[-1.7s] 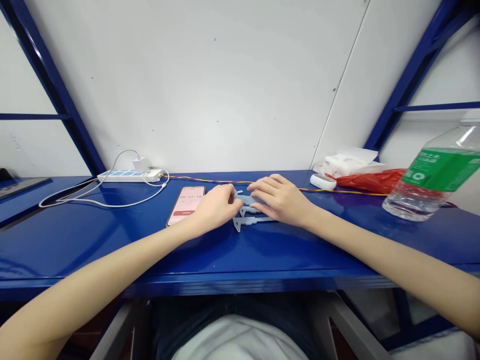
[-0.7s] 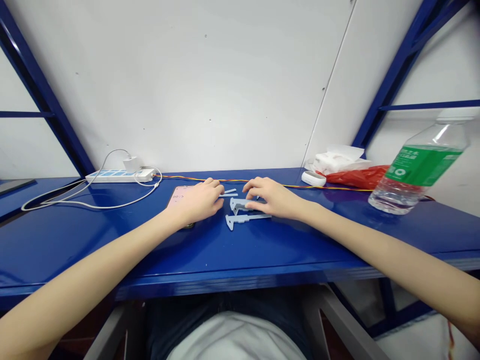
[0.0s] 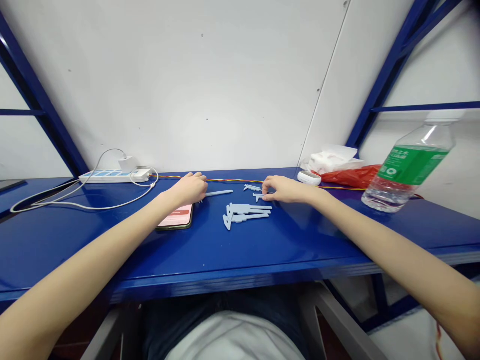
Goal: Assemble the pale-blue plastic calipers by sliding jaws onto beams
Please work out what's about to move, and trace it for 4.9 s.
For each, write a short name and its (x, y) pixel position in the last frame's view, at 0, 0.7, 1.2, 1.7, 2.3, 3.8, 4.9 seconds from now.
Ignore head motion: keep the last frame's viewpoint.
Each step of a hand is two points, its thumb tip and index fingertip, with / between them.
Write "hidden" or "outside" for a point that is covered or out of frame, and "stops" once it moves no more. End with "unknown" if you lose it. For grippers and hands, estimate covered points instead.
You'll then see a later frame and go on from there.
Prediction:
pale-blue caliper beam: (217, 193) (224, 193) (224, 190) (225, 190) (234, 194) (228, 187) (246, 202)
pale-blue caliper sliding jaw: (262, 197) (250, 191) (252, 190) (251, 191) (241, 195) (242, 188) (245, 202)
left hand: (203, 191)/(201, 195) (211, 194)/(209, 194) (212, 192)/(208, 192) (213, 192)/(209, 193) (225, 194)/(221, 193) (216, 192)/(215, 194) (204, 199)/(205, 200)
right hand: (262, 198)/(266, 198) (253, 193)/(251, 191) (254, 193)/(253, 190) (252, 193)/(251, 191) (243, 197)/(242, 193) (245, 192)/(247, 190) (267, 189)/(267, 195)

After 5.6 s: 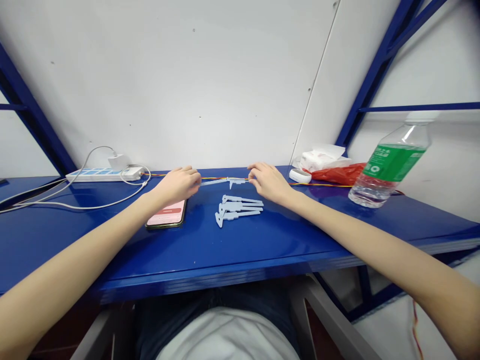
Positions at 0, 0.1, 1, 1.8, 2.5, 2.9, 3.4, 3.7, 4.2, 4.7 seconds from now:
pale-blue caliper beam: (212, 182) (212, 181) (214, 184) (220, 180) (222, 192) (216, 184) (229, 188) (231, 198) (229, 197) (228, 184)
pale-blue caliper sliding jaw: (237, 181) (236, 181) (230, 183) (234, 184) (228, 193) (228, 186) (232, 188) (233, 198) (232, 197) (234, 185)
left hand: (197, 184)/(198, 186) (198, 183)/(198, 186) (205, 185)/(204, 186) (210, 190)/(208, 185) (214, 195)/(214, 194) (200, 183)/(204, 183) (211, 196)/(215, 199) (204, 195)/(203, 198) (214, 197)/(211, 203) (225, 188)/(217, 197)
right hand: (252, 178)/(249, 183) (251, 178)/(248, 183) (245, 179)/(242, 183) (236, 188)/(239, 186) (229, 195)/(230, 194) (233, 188)/(234, 188) (233, 194)/(236, 193) (235, 200)/(237, 198) (234, 201)/(232, 200) (229, 190)/(229, 186)

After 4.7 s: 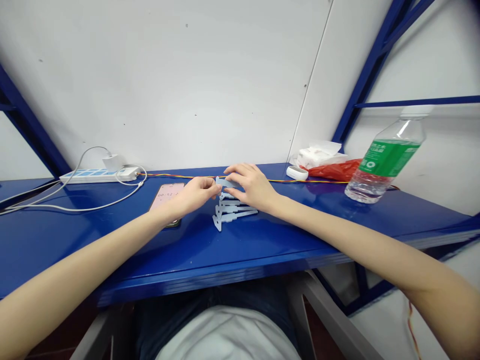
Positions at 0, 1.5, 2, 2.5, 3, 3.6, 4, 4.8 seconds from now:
pale-blue caliper beam: (230, 210) (230, 210) (230, 210) (230, 210) (230, 210) (225, 211) (226, 191) (210, 196)
pale-blue caliper sliding jaw: (230, 210) (230, 210) (230, 210) (230, 210) (230, 210) (227, 211) (232, 193) (243, 194)
pale-blue caliper beam: (227, 196) (230, 196) (223, 186) (206, 179) (214, 188) stops
pale-blue caliper sliding jaw: (229, 196) (232, 196) (232, 188) (244, 183) hidden hidden hidden hidden
pale-blue caliper beam: (224, 183) (205, 188) (208, 187) (212, 185) stops
pale-blue caliper sliding jaw: (230, 184) (244, 187) hidden hidden hidden hidden hidden hidden
left hand: (221, 187)/(213, 196) (199, 183)/(197, 187) (221, 187)/(214, 197) (196, 179)/(192, 188) (204, 186)/(193, 195) (213, 195)/(200, 203) (221, 193)/(210, 200) (205, 190)/(195, 197)
right hand: (225, 189)/(225, 185) (232, 193)/(234, 192) (228, 190)/(228, 188) (245, 184)/(245, 183) (229, 209)/(231, 209) (226, 214)/(231, 212) (229, 197)/(232, 193) (230, 207)/(234, 204)

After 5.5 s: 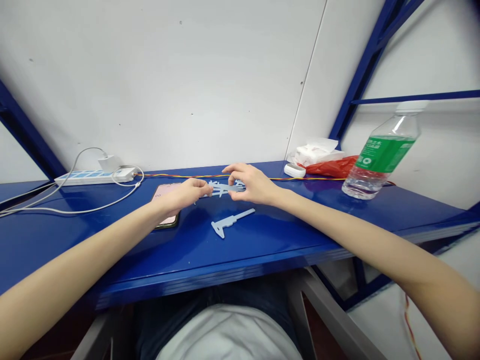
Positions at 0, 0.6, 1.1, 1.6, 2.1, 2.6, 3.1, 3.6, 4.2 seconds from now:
pale-blue caliper beam: (227, 222) (227, 222) (224, 204) (222, 192) (223, 189) (205, 182) (210, 190) stops
pale-blue caliper sliding jaw: (228, 221) (228, 221) (227, 204) (227, 192) (228, 188) (242, 184) (245, 201) (246, 201) (239, 196)
pale-blue caliper beam: (219, 187) (210, 194) stops
left hand: (216, 189)/(209, 196) (194, 184)/(186, 192) (209, 190)/(202, 198) (221, 190)/(207, 199) (220, 185)/(207, 195) (195, 180)/(185, 190) (203, 196)/(201, 193) (199, 195)/(199, 193) (193, 191)/(196, 192)
right hand: (232, 192)/(232, 188) (237, 209)/(234, 199) (233, 205)/(234, 205) (226, 191)/(228, 193) (225, 192)/(226, 190) (242, 185)/(243, 182) (245, 201)/(242, 193) (253, 204)/(248, 199) (240, 199)/(242, 198)

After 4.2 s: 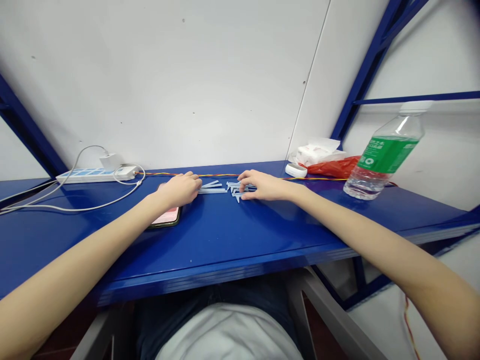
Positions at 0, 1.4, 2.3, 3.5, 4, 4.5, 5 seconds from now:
pale-blue caliper beam: (211, 190) (210, 191) (211, 189) (215, 184) (221, 185) (214, 183) (216, 183)
pale-blue caliper sliding jaw: (241, 195) (241, 196) (242, 189) (241, 183) stops
left hand: (195, 190)/(197, 191) (198, 191)/(196, 193) (199, 188)/(196, 191) (206, 186)/(202, 187) (214, 188)/(209, 189) (206, 185)/(201, 186) (207, 186)/(202, 187)
right hand: (242, 198)/(243, 197) (241, 199)/(245, 199) (244, 192)/(244, 188) (242, 186)/(243, 182) stops

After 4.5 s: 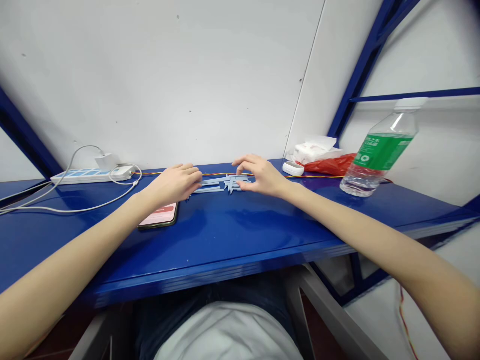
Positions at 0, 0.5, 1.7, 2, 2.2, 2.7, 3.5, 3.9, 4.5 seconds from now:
pale-blue caliper beam: (211, 181) (213, 181) (220, 184) (220, 190) (219, 191) (216, 180) (230, 205) stops
pale-blue caliper sliding jaw: (237, 180) (237, 180) (229, 185) (226, 191) (225, 191) (229, 182) (229, 205) stops
left hand: (202, 183)/(197, 185) (204, 184)/(199, 185) (218, 199)/(212, 192) (214, 191)/(212, 191) (211, 194)/(211, 194) (202, 188)/(203, 189) (194, 189)/(193, 192) (193, 187)/(191, 190) (194, 186)/(191, 188)
right hand: (239, 182)/(240, 179) (238, 183)/(239, 181) (230, 189)/(229, 187) (228, 193)/(224, 189) (226, 193)/(223, 189) (232, 186)/(232, 183) (237, 192)/(236, 188) (240, 187)/(240, 184) (241, 186)/(242, 187)

